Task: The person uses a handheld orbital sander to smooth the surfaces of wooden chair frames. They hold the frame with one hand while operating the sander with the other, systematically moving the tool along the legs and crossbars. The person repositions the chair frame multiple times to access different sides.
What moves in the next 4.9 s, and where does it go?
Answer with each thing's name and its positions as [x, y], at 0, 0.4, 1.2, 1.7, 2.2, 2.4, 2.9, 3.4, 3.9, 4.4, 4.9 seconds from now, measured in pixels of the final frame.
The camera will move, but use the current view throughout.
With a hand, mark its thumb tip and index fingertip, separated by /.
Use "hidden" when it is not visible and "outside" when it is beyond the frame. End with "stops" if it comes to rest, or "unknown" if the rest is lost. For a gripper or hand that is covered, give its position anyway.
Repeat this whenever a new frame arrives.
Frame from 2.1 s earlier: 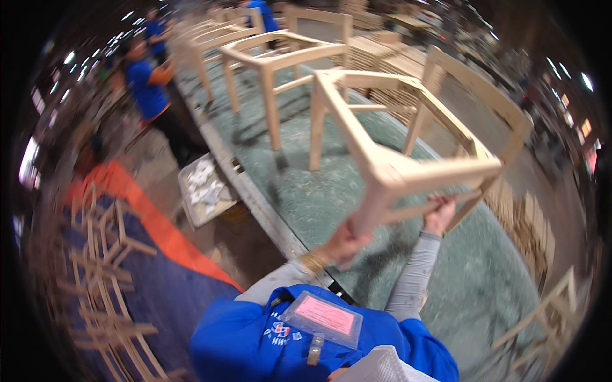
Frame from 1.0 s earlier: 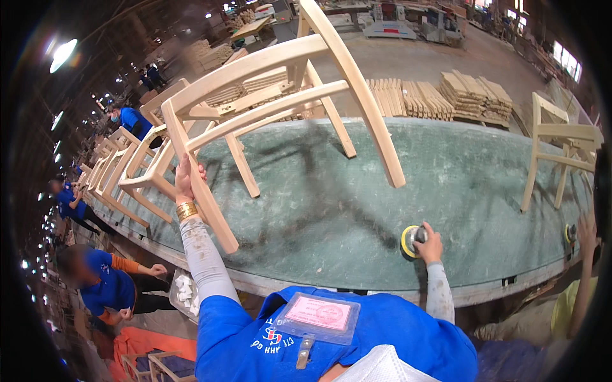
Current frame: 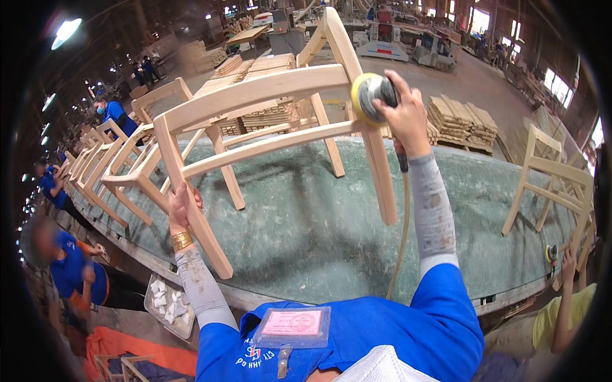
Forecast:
wooden chair frame: [273, 124] [268, 125] [267, 135] [265, 133] [276, 125] [274, 127] [271, 125] [253, 134] [234, 146] [218, 151] [215, 146]
orbital sander with yellow pad: [375, 97] [372, 105] [339, 77] [338, 83] [366, 92] [374, 118] [321, 78] [344, 120] [185, 157] [145, 116] [151, 87]
left hand: [182, 180]/[189, 182] [182, 182]/[189, 182] [171, 180]/[184, 186] [171, 175]/[184, 181] [182, 181]/[188, 182] [182, 183]/[186, 182] [185, 188]/[190, 189] [191, 176]/[197, 175] [208, 204]/[212, 186] [221, 217]/[216, 189] [221, 218]/[219, 191]
right hand: [376, 99]/[387, 69] [374, 109]/[385, 75] [321, 82]/[321, 56] [322, 87]/[327, 60] [367, 106]/[381, 75] [373, 122]/[385, 88] [320, 87]/[332, 51] [347, 123]/[358, 86] [206, 162]/[178, 133] [162, 114]/[136, 95] [167, 91]/[146, 64]

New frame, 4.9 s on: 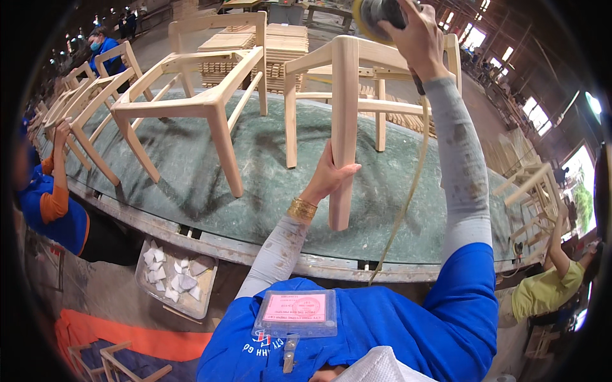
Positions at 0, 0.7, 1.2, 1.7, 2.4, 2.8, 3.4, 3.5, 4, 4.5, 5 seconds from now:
wooden chair frame: [368, 95] [373, 104] [398, 95] [386, 96] [378, 92] [373, 94] [374, 91] [369, 92] [370, 94] [372, 87] [384, 88]
orbital sander with yellow pad: [380, 15] [426, 169] [389, 239] [396, 242] [396, 242] [398, 244] [364, 186] [363, 177] [359, 194] [397, 223] [394, 235]
left hand: [359, 165]/[346, 139] [319, 131]/[336, 141] [313, 117]/[330, 118] [319, 119]/[335, 121] [352, 86]/[357, 99] [349, 86]/[361, 106] [354, 90]/[360, 107] [354, 91]/[359, 108] [358, 93]/[362, 108] [357, 90]/[362, 100] [355, 101]/[359, 110]
right hand: [382, 28]/outside [423, 176]/[442, 152] [390, 242]/[399, 223] [367, 204]/[372, 189] [386, 234]/[393, 209] [400, 247]/[407, 225] [362, 198]/[380, 170] [361, 196]/[379, 168] [358, 212]/[365, 183] [395, 231]/[417, 211] [371, 205]/[386, 194]

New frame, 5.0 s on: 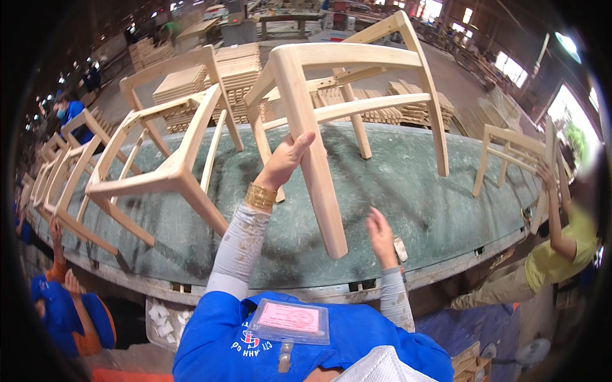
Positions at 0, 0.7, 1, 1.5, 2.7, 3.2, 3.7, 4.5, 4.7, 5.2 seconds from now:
wooden chair frame: [344, 105] [373, 126] [380, 122] [386, 107] [391, 110] [390, 114] [396, 120] [389, 118] [392, 122] [379, 116]
orbital sander with yellow pad: [398, 250] [398, 250] [398, 250] [398, 250] [388, 255] [423, 252] [499, 159] [493, 121] [494, 114] [416, 160]
left hand: [313, 131]/[323, 138] [287, 154]/[279, 152] [295, 170]/[290, 168] [312, 166]/[298, 154] [306, 153]/[295, 148] [305, 153]/[295, 155] [315, 178]/[302, 171] [321, 197]/[305, 182] [336, 192]/[318, 174] [303, 173]/[325, 179]
right hand: [362, 230]/[377, 214] [328, 257]/[347, 247] [385, 262]/[399, 260] [460, 186]/[447, 192] [380, 257]/[384, 239] [406, 264]/[420, 240] [486, 160]/[506, 142] [489, 122]/[505, 102] [493, 118]/[508, 100] [414, 172]/[440, 136]

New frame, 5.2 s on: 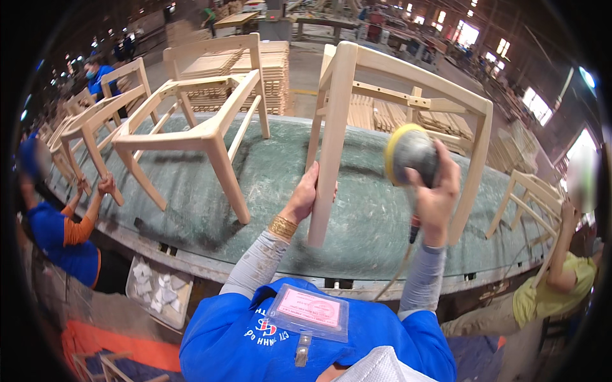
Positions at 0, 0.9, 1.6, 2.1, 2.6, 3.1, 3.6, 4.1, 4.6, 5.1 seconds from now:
wooden chair frame: [387, 119] [376, 122] [375, 125] [372, 127] [371, 126] [372, 121] [370, 118] [364, 113] stops
orbital sander with yellow pad: [412, 156] [329, 122] [311, 162] [311, 134] [315, 126] [304, 171] [314, 125] [350, 214] [290, 205] [284, 193]
left hand: [313, 161]/[332, 170] [328, 183]/[345, 185] [330, 181]/[348, 181] [330, 181]/[349, 181] [330, 180]/[349, 181] [332, 172]/[351, 173] [335, 173]/[353, 174] [336, 159]/[355, 161] [340, 156]/[357, 160] [342, 157]/[359, 160]
right hand: [412, 170]/[437, 139] [357, 152]/[383, 115] [349, 195]/[375, 160] [344, 169]/[370, 134] [347, 162]/[372, 125] [348, 194]/[371, 155] [350, 141]/[370, 102] [374, 237]/[403, 206] [328, 235]/[346, 212] [322, 234]/[335, 207]

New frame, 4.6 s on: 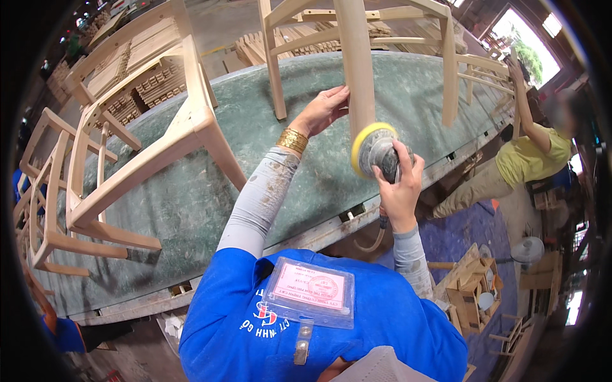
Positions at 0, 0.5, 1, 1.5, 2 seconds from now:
wooden chair frame: [356, 38] [358, 38] [356, 38] [356, 35] [345, 25]
orbital sander with yellow pad: [380, 153] [375, 146] [375, 141] [381, 143] [315, 212]
right hand: [378, 166]/[395, 138] [372, 168]/[386, 138] [380, 171]/[378, 133] [382, 165]/[400, 133] [323, 220]/[317, 195]

